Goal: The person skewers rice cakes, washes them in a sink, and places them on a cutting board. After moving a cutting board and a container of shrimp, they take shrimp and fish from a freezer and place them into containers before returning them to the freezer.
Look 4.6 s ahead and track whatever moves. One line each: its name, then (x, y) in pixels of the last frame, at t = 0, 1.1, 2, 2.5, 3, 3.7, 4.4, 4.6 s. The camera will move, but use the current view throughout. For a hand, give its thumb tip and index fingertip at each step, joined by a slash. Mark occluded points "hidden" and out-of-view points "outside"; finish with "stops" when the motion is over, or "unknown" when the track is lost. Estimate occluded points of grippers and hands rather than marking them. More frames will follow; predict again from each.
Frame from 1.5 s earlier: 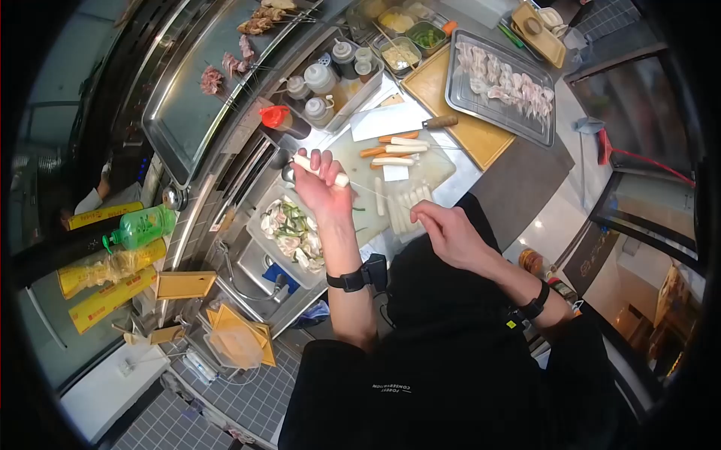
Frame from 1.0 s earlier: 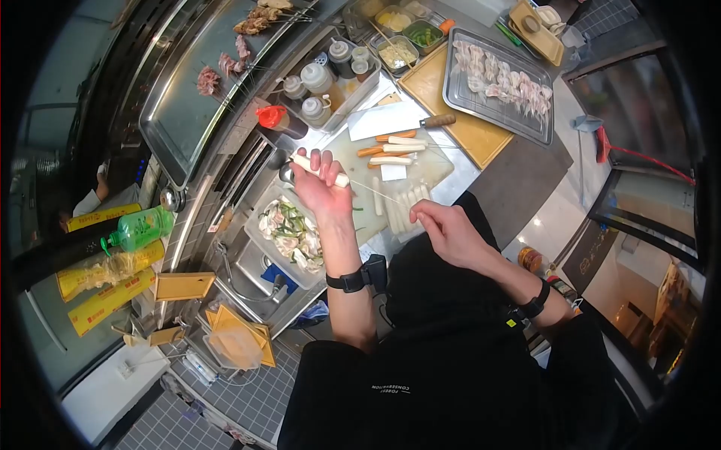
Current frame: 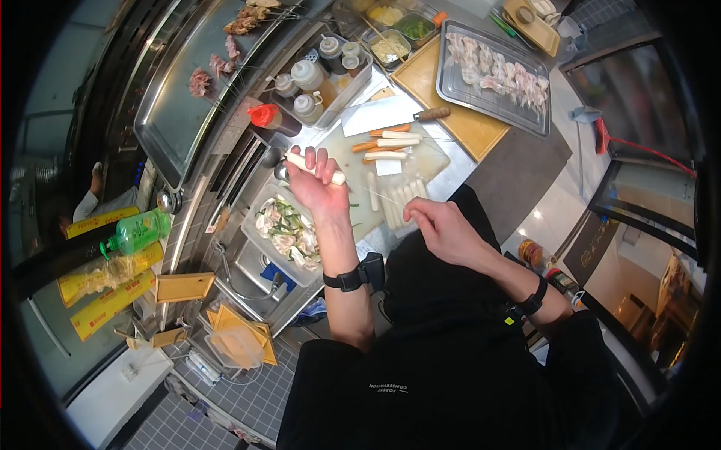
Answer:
white rice cake stick: (315, 168) (312, 168) (317, 165) (343, 168) (362, 173) (348, 175) (377, 182) (381, 181)
thin metal skewer: (375, 193) (373, 194) (379, 193) (390, 200) (401, 203) (400, 210) (413, 208) (417, 206)
left hand: (284, 159)/(296, 152) (280, 159)/(293, 152) (285, 154)/(299, 147) (308, 148)/(331, 146) (325, 151)/(350, 154) (303, 160)/(333, 158) (337, 161)/(367, 164) (344, 161)/(372, 157)
right hand: (418, 214)/(414, 217) (418, 216)/(413, 220) (420, 212)/(415, 216) (417, 216)/(415, 226) (414, 211)/(412, 225) (428, 229)/(427, 243) (421, 214)/(422, 231) (421, 210)/(422, 227)

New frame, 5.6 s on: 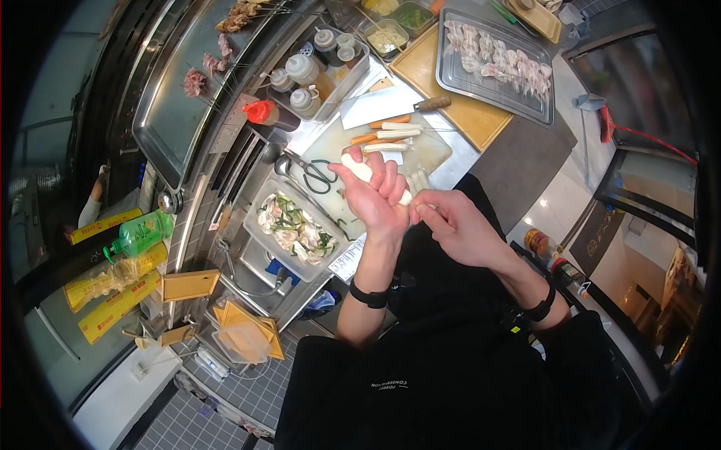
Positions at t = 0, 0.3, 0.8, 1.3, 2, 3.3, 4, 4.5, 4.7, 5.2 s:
white rice cake stick: (375, 179) (364, 176) (385, 170) (388, 152) (388, 163) stops
thin metal skewer: (412, 204) (409, 204) (420, 196) (435, 150) hidden hidden hidden hidden hidden hidden
left hand: (328, 161)/(359, 154) (316, 159)/(346, 155) (341, 152)/(373, 147) (371, 148)/(375, 150) (378, 196)/(371, 187) (379, 200)/(368, 191) (371, 192)/(354, 180) (302, 136)/(303, 135) (308, 133)/(307, 128) (301, 137)/(303, 135)
right hand: (421, 210)/(423, 223) (426, 212)/(425, 223) (427, 201)/(426, 210) (462, 157)/(459, 148) (474, 159)/(474, 158) (483, 151)/(484, 153) (481, 166)/(481, 167) (494, 180)/(493, 185) (503, 192)/(501, 197) (500, 199)/(497, 202)

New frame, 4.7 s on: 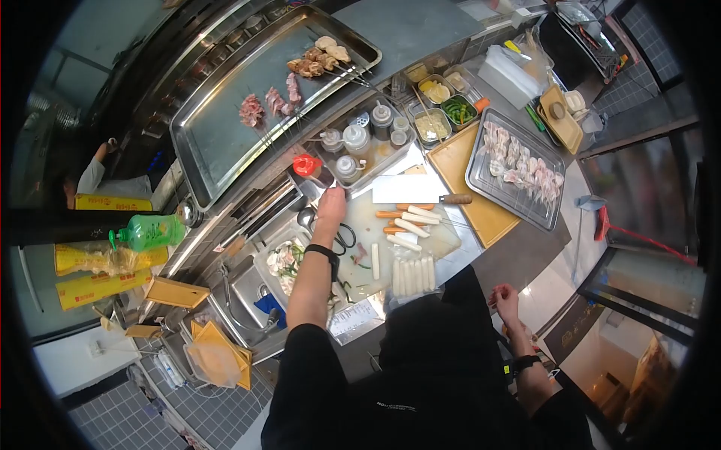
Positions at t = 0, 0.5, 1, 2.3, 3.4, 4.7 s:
white rice cake stick: (375, 261) (375, 261) (375, 261) (355, 234) (365, 229) (403, 253)
thin metal skewer: hidden hidden hidden (401, 280) (408, 273) (426, 290)
left hand: (339, 195)/(339, 190) (332, 197)/(333, 195) (308, 223)/(307, 222) (351, 240)/(363, 235) (343, 220)/(364, 232) (385, 240)/(414, 259)
right hand: (496, 286)/(494, 290) (492, 291)/(489, 293) (490, 286)/(488, 290) (434, 299)/(427, 300) (436, 293)/(429, 285) (434, 293)/(428, 288)

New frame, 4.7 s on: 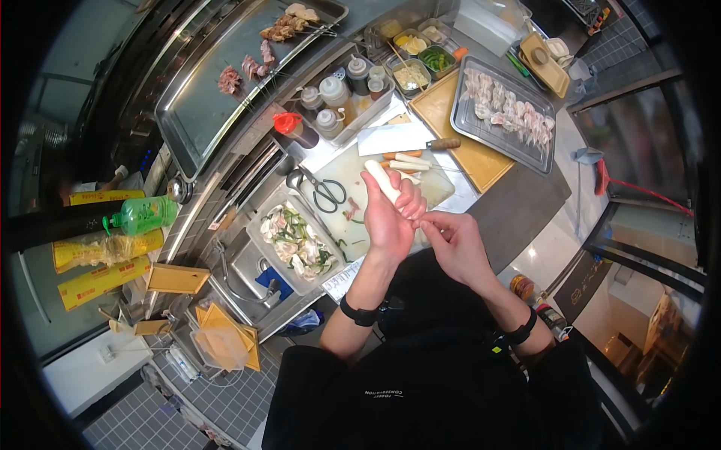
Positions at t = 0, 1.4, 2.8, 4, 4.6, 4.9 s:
white rice cake stick: (389, 189) (367, 187) (398, 192) hidden hidden hidden
bunch of skewered rice cakes: (410, 168) (410, 168) (410, 168) (398, 181) (450, 163) (422, 268)
clear plastic bag of rice cakes: (419, 238) (419, 238) (419, 238) (409, 225) (417, 220) (417, 235)
left hand: (364, 169)/(397, 185) (330, 171)/(357, 171) (407, 200)/(410, 201) (419, 211)/(415, 203) (401, 222)/(383, 216) (408, 218)/(399, 216)
right hand: (424, 224)/(418, 220) (432, 238)/(428, 237) (441, 193)/(440, 180) (428, 199)/(428, 201) (477, 212)/(477, 215) (494, 293)/(490, 296)

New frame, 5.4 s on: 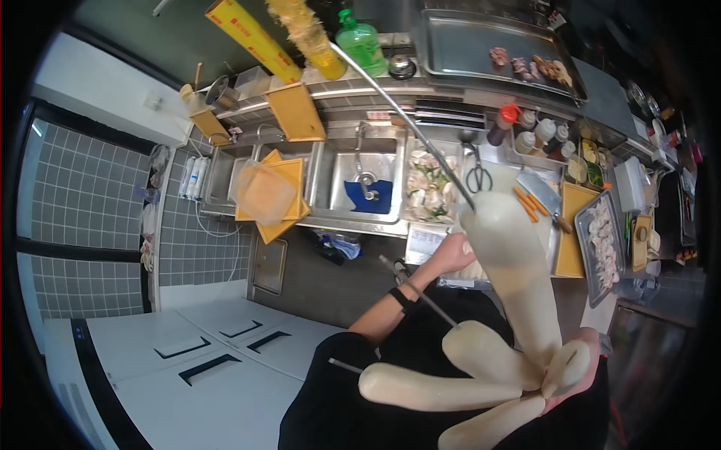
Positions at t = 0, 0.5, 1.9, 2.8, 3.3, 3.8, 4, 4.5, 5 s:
bunch of skewered rice cakes: (501, 343) (310, 307) (372, 113) (385, 181) (378, 173) (373, 172) (371, 174) (369, 181) (363, 180)
clear plastic bag of rice cakes: (473, 264) (286, 249) (254, 197) stops
left hand: (475, 253)/(474, 239) (267, 254)/(262, 246) (240, 201)/(232, 210) (377, 132)/(375, 128) (363, 177)/(371, 193) (374, 167)/(384, 174) (374, 174)/(378, 179) (366, 180)/(375, 185) (372, 183)/(375, 185)
right hand: (543, 404)/(530, 401) (409, 383)/(382, 374) (379, 155)/(378, 159) (383, 209)/(385, 210) (380, 194)/(379, 204) (370, 198)/(369, 205) (375, 200)/(376, 202) (370, 198)/(374, 203) (360, 203)/(365, 202)

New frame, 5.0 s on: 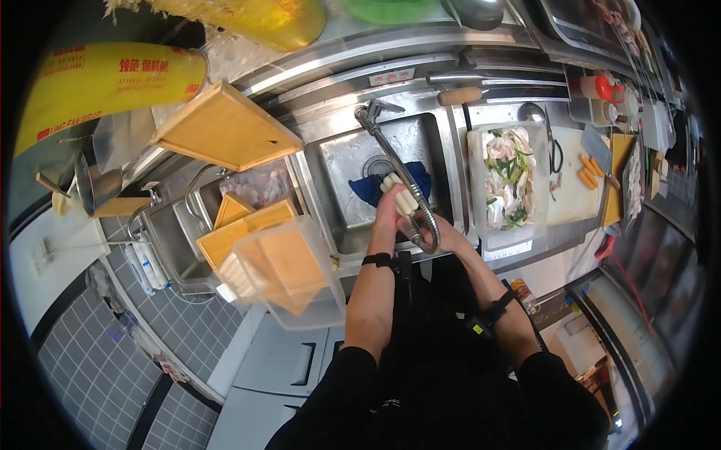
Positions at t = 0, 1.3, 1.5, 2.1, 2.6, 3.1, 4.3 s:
bunch of skewered rice cakes: (400, 195) (383, 182) (371, 179) (358, 181) (373, 189) (368, 190) (281, 237)
left hand: (401, 182)/(405, 180) (403, 176)/(398, 171) (387, 168)/(388, 170) (367, 166)/(362, 166) (384, 177)/(384, 178) (392, 183)/(385, 180) (337, 249)/(276, 215)
right hand: (413, 237)/(412, 223) (411, 218)/(421, 212) (412, 216)/(422, 210) (412, 233)/(411, 215) (398, 221)/(399, 211) (407, 219)/(395, 212) (366, 144)/(377, 88)

